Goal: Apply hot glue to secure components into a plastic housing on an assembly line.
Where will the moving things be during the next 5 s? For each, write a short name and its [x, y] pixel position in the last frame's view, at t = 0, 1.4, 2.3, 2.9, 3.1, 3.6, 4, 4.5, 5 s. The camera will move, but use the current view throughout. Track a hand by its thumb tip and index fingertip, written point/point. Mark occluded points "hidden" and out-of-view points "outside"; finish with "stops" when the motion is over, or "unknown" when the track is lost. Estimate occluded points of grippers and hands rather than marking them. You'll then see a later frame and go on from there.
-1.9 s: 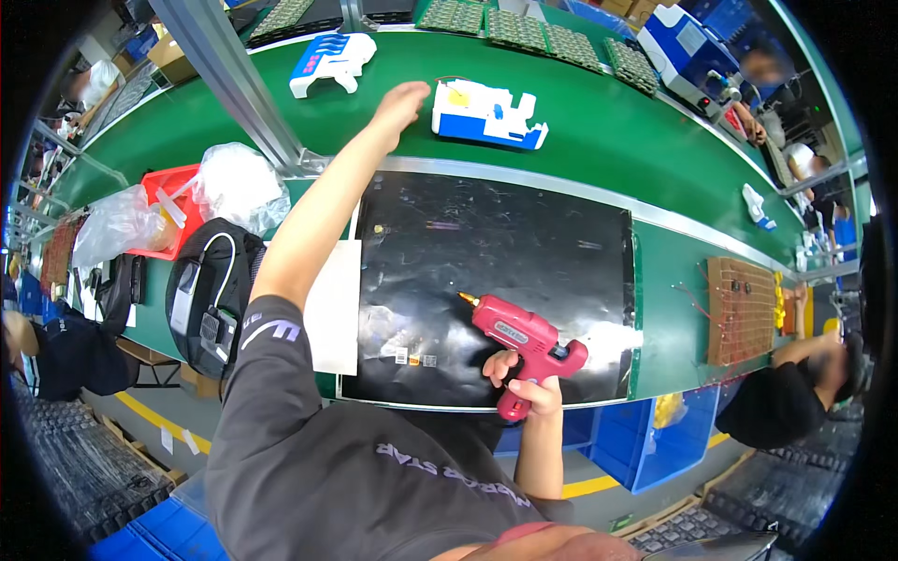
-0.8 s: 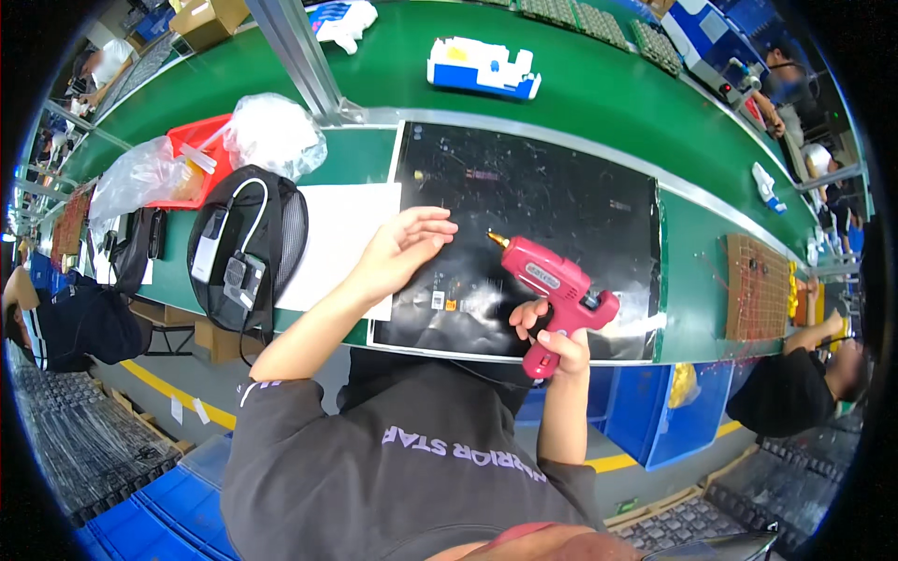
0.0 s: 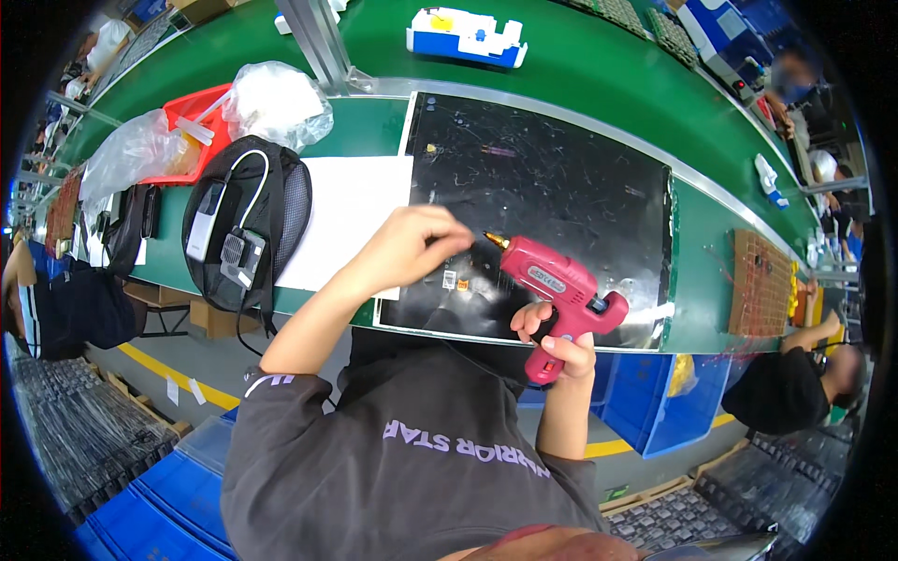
pink hot glue gun: [561, 286] [567, 259] [556, 256] stops
white and blue plastic housing: [466, 38] [466, 38] [466, 38] [466, 38] [466, 38] [302, 40] [237, 45] stops
left hand: [461, 247]/[464, 241] [349, 357]/[344, 353] [394, 110]/[382, 87] [276, 65]/[274, 54] [296, 52]/[297, 46] [326, 67]/[309, 65] [295, 75]/[290, 75] [377, 337]/[376, 333] [356, 336]/[350, 331]
right hand: [549, 348]/[544, 311] [552, 313]/[550, 283] [542, 307]/[541, 277] stops

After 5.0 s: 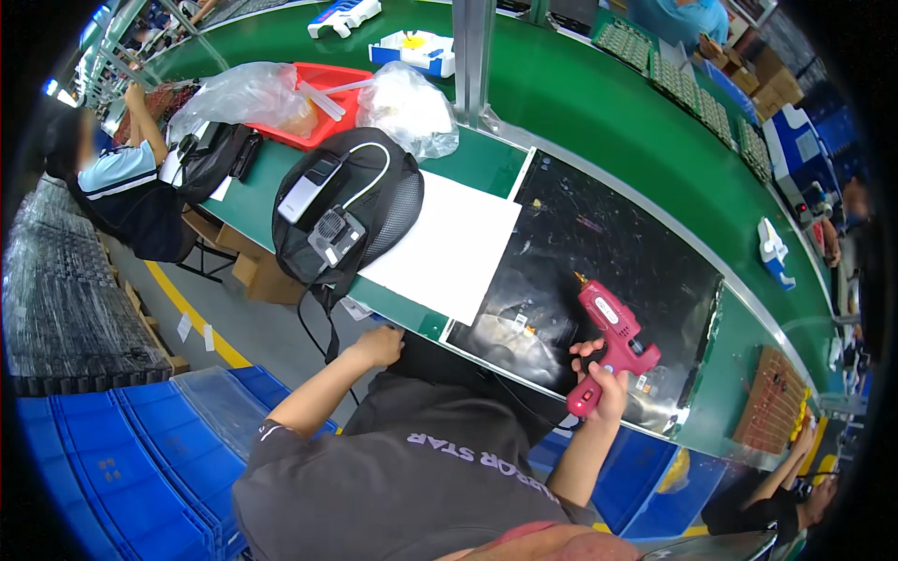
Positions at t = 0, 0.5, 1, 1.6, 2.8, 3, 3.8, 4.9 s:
pink hot glue gun: [615, 324] [615, 324] [612, 327] [605, 331] [595, 330] [613, 339] [641, 357] [589, 336]
white and blue plastic housing: [773, 254] [773, 254] [773, 254] [773, 254] [753, 243] [713, 231] [573, 300] [559, 299]
left hand: [401, 346]/[396, 339] [425, 385]/[420, 378] [431, 396]/[454, 370] [696, 273]/[702, 269] [673, 199]/[675, 188] [591, 215]/[597, 203] [490, 329]/[499, 308] [552, 264]/[550, 262]
right hand: [592, 368]/[598, 343] [591, 367]/[597, 341] [587, 365]/[592, 343] [576, 364]/[584, 340] [566, 362]/[578, 338] [578, 371]/[587, 351] [602, 405]/[618, 375] [572, 381]/[578, 365]

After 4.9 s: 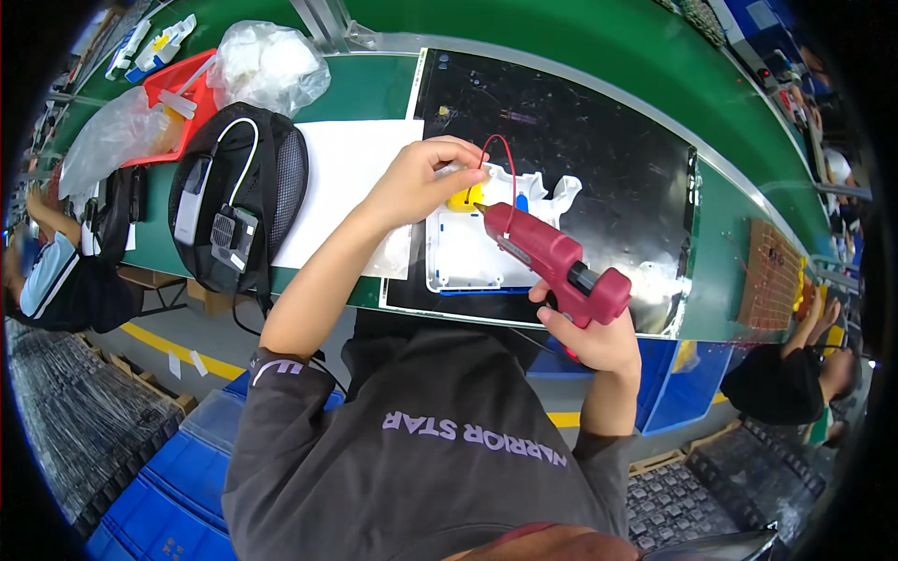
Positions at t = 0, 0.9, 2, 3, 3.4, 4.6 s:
pink hot glue gun: [550, 257] [543, 254] [547, 255] [560, 253] [563, 251] [565, 277]
left hand: [482, 178]/[480, 175] [486, 176]/[481, 175] [482, 180]/[483, 175] [479, 197]/[477, 193] [479, 201]/[476, 199] [483, 199]/[487, 191]
right hand: [543, 316]/[545, 295] [537, 307]/[542, 295] [541, 309]/[544, 292] [550, 311]/[554, 289] [557, 308]/[557, 288] [553, 332]/[556, 307]

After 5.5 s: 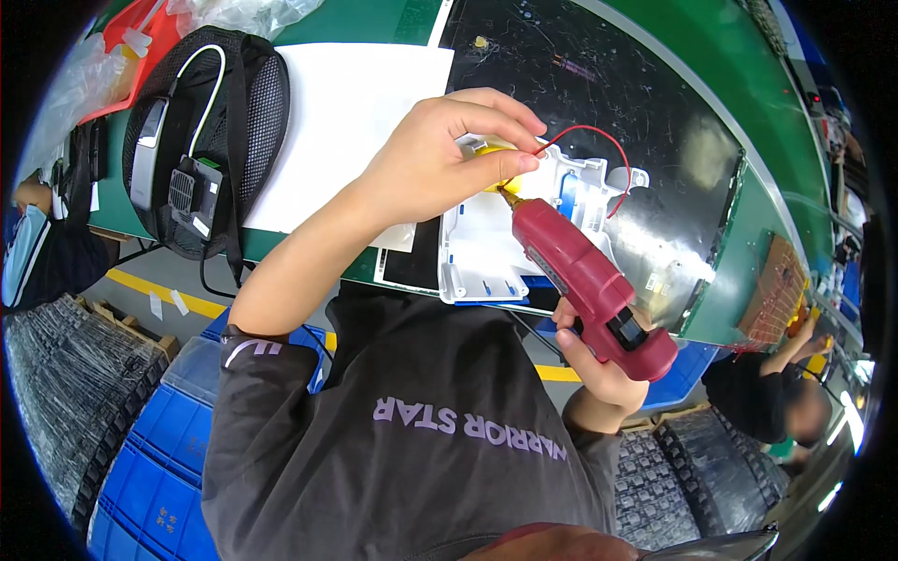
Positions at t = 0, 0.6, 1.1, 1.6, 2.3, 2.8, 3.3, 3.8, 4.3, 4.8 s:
pink hot glue gun: [584, 279] [581, 279] [594, 289] [611, 288] [620, 285] [711, 378] [669, 327] [621, 266] [611, 247] [611, 253]
white and blue plastic housing: [524, 223] [522, 223] [525, 221] [550, 231] [577, 278] [590, 264] [657, 40] outside outside hidden
right hand: [560, 336]/[573, 313] [558, 337]/[570, 315] [571, 356]/[580, 319] [576, 352]/[585, 319] [581, 348]/[590, 316] [639, 423]/[664, 396] [618, 381]/[635, 347] [582, 323]/[592, 289] [577, 307]/[586, 274] [575, 306]/[584, 275]

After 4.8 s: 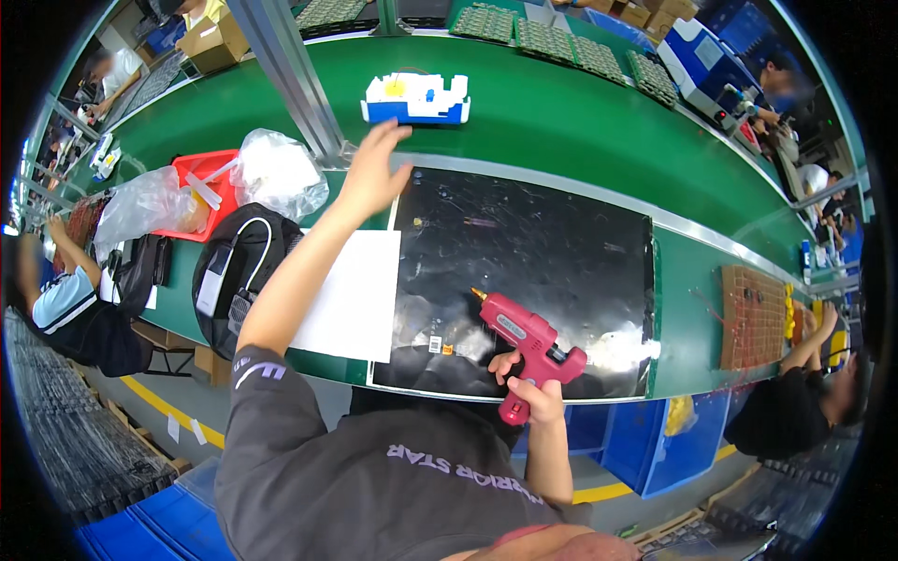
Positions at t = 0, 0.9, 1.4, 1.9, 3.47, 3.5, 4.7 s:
pink hot glue gun: [529, 337] [528, 278] [525, 250] [546, 253] [535, 254] stops
left hand: [404, 163]/[404, 134] [448, 311]/[452, 304] [452, 313]/[454, 307] [445, 310]/[451, 295] [520, 472]/[524, 461] [521, 475]/[525, 463] [358, 358]/[354, 313]
right hand: [511, 382]/[513, 358] [513, 319]/[514, 294] [513, 293]/[512, 269] [538, 304]/[534, 276] [524, 298]/[522, 273] stops

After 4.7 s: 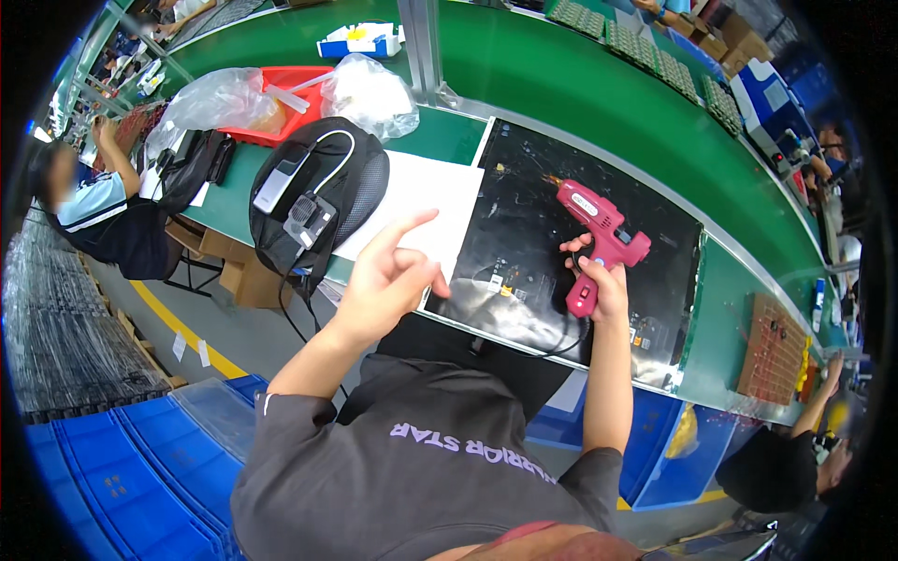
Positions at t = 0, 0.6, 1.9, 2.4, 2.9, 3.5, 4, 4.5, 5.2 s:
left hand: [432, 265]/[436, 224] [492, 392]/[487, 386] [361, 300]/[364, 303] [409, 315]/[408, 327] [385, 334]/[383, 336] [405, 344]/[406, 338] [422, 377]/[424, 369] [404, 292]/[396, 278] [404, 310]/[409, 318]

